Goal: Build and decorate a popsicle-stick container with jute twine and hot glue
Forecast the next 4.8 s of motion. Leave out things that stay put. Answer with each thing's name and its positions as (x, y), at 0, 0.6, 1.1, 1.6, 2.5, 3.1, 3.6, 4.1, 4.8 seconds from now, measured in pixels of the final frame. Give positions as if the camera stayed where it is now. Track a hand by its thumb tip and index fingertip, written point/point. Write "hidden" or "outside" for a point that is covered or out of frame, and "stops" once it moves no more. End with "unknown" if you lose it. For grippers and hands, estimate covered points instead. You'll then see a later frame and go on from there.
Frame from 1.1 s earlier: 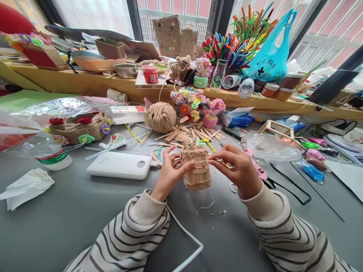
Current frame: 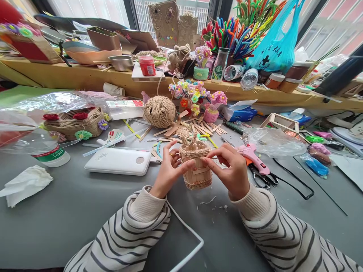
popsicle-stick container with twine trim: (196, 166) (195, 168) (197, 168) (197, 168) (195, 171) (195, 171) (196, 170) (195, 171) (194, 178)
short length of jute twine: (203, 157) (203, 157) (204, 157) (203, 158) (203, 160) (202, 165) (202, 164) (201, 165) (210, 164)
left hand: (192, 159)/(177, 142) (189, 155)/(176, 145) (190, 158)/(177, 145) (194, 162)/(176, 142) (190, 160)/(177, 144) (193, 163)/(178, 144) (194, 168)/(177, 143) (194, 167)/(178, 143) (183, 163)/(183, 144)
right hand: (204, 158)/(208, 160) (206, 159)/(209, 160) (207, 158)/(210, 160) (207, 159)/(210, 162) (206, 160)/(211, 163) (203, 166)/(213, 165) (203, 164)/(213, 165) (201, 167)/(213, 169) (214, 165)/(216, 167)

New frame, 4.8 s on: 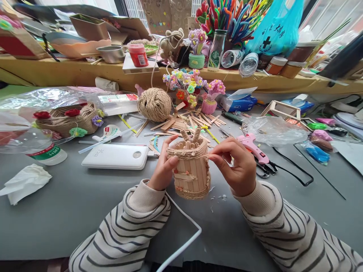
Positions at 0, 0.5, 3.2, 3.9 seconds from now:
popsicle-stick container with twine trim: (190, 170) (189, 173) hidden (186, 159)
short length of jute twine: (206, 155) (209, 150) (201, 149) (206, 134)
right hand: (210, 156)/(211, 158) (211, 151)/(213, 153) (205, 152)/(205, 155) (209, 136)/(210, 138)

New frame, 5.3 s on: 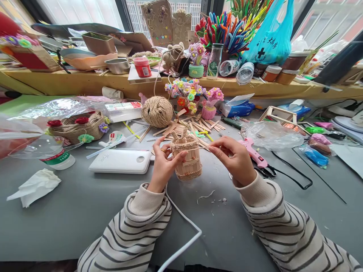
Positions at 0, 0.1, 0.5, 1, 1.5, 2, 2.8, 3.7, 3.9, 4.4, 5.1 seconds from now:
popsicle-stick container with twine trim: (187, 158) (186, 157) (178, 152) (184, 159) (186, 159) (188, 158) (188, 158) (190, 158) (191, 158) (184, 150) (192, 149)
short length of jute twine: (205, 148) (208, 146) (207, 151) (219, 174) (220, 174) (221, 174) (221, 173) (218, 178) (218, 178) (219, 175) (229, 173)
pink hot glue gun: (252, 151) (252, 151) (252, 151) (244, 146) (245, 146) (249, 139) (271, 135) (227, 145) (226, 145) (251, 133) (280, 136)
left hand: (185, 151)/(166, 138) (183, 150)/(165, 138) (167, 143)/(157, 138) (179, 146)/(165, 139) (182, 148)/(168, 139) (182, 150)/(168, 140) (182, 149)/(168, 139) (187, 154)/(168, 142) (187, 153)/(168, 141) (187, 156)/(165, 138) (235, 156)/(232, 147)
right hand: (209, 148)/(210, 151) (213, 147)/(213, 150) (210, 154)/(212, 158) (244, 148)/(252, 148) (243, 153)/(251, 155) (247, 149)/(255, 141) (258, 139)/(269, 146) (220, 153)/(231, 146) (221, 154)/(231, 144) (238, 143)/(244, 145) (251, 142)/(249, 147)

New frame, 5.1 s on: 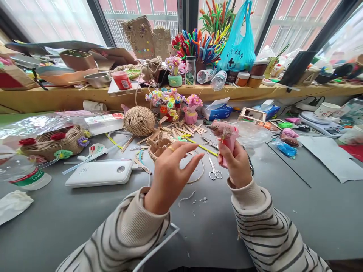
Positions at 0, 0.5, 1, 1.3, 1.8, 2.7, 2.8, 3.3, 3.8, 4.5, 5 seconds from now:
pink hot glue gun: (226, 136) (225, 137) (236, 132) (236, 131) (227, 135) (224, 135) (233, 133) stops
left hand: (200, 157)/(198, 150) (213, 145)/(213, 143) (204, 157)/(206, 158) (199, 161)/(202, 164) (215, 146)/(214, 144) (213, 139)/(214, 142) (211, 140)/(212, 144) (202, 146)/(205, 144) (198, 149)/(204, 146) (201, 151)/(204, 152) (204, 154)/(205, 156)
right hand: (218, 143)/(220, 147) (216, 145)/(218, 148) (230, 139)/(229, 143) (232, 137)/(227, 140) (223, 141)/(220, 145) (222, 142)/(218, 144) (228, 140)/(222, 142) (233, 140)/(220, 145) stops

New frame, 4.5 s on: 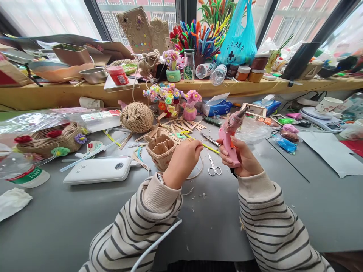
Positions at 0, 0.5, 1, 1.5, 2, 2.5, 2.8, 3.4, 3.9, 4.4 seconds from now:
popsicle-stick container with twine trim: (161, 151) (161, 151) (161, 151) (162, 154) (174, 158) stops
pink hot glue gun: (230, 130) (230, 130) (226, 131) (226, 133) (220, 142) (211, 146) stops
left hand: (200, 147)/(202, 148) (202, 151)/(203, 153) (156, 163)/(131, 139) (166, 157)/(146, 139) (172, 151)/(158, 142) (172, 154)/(157, 144) stops
right hand: (229, 136)/(218, 142) (229, 137)/(218, 142) (225, 138)/(215, 143) (224, 139)/(217, 142) (209, 151)/(221, 150) (203, 153)/(213, 143) (202, 153)/(213, 143) (202, 153)/(212, 148) (203, 153)/(212, 146) (204, 152)/(213, 144)

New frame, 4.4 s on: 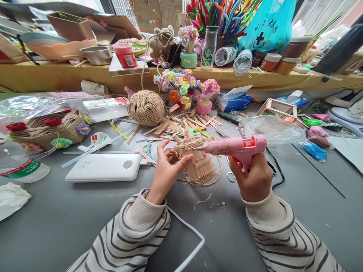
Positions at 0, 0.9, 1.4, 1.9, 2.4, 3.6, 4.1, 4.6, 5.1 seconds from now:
pink hot glue gun: (240, 148) (241, 147) (242, 147) (243, 148) (243, 147) (246, 147) (248, 146) stops
right hand: (230, 156)/(241, 147) (234, 156)/(242, 146) (235, 156)/(242, 145) (237, 156)/(244, 148) (238, 156)/(247, 146) (242, 156)/(247, 148) stops

